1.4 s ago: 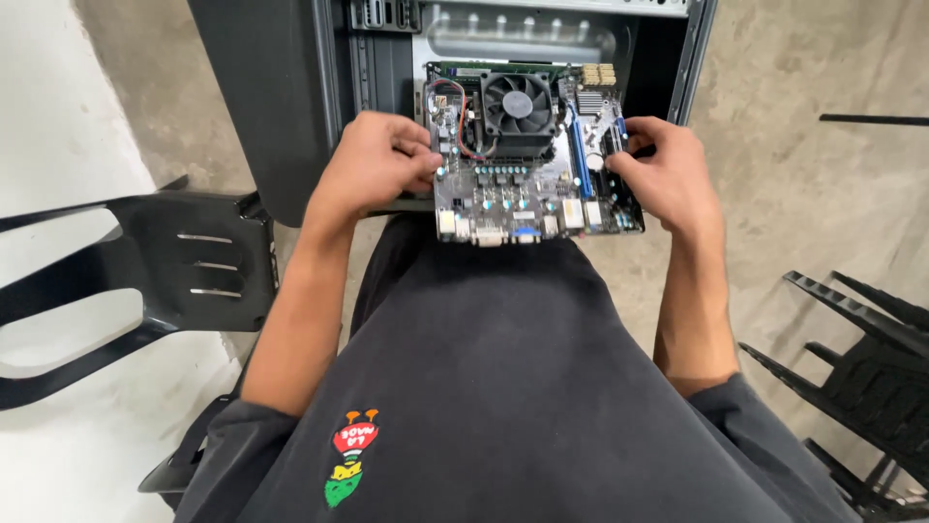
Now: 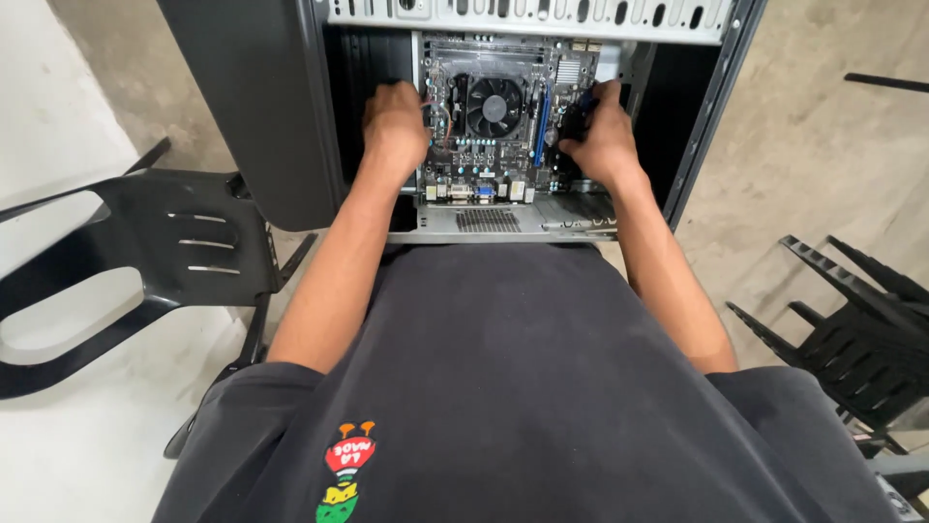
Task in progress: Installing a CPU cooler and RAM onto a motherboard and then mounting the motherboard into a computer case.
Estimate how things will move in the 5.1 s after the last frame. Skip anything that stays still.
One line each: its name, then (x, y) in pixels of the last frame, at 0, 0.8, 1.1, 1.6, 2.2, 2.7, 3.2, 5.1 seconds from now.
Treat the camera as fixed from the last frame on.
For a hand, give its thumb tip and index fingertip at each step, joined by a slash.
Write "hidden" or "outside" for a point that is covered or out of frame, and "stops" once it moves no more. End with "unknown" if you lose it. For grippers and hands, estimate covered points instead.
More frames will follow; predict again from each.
motherboard with CPU cooler fan: (505, 123) (502, 122) (498, 128) (498, 125) (497, 129) (500, 127) (498, 127) (457, 130)
left hand: (417, 135)/(415, 123) (419, 134)/(414, 122) (408, 133)/(409, 124) (409, 143)/(403, 126) (409, 122)/(407, 118) (526, 65)/(497, 59) (520, 76)/(493, 58) (251, 229)/(261, 215)
right hand: (561, 144)/(595, 93) (557, 144)/(590, 96) (554, 148)/(588, 101) (554, 153)/(590, 102) (552, 155)/(588, 100) (552, 155)/(593, 96) (583, 61)/(582, 48) outside

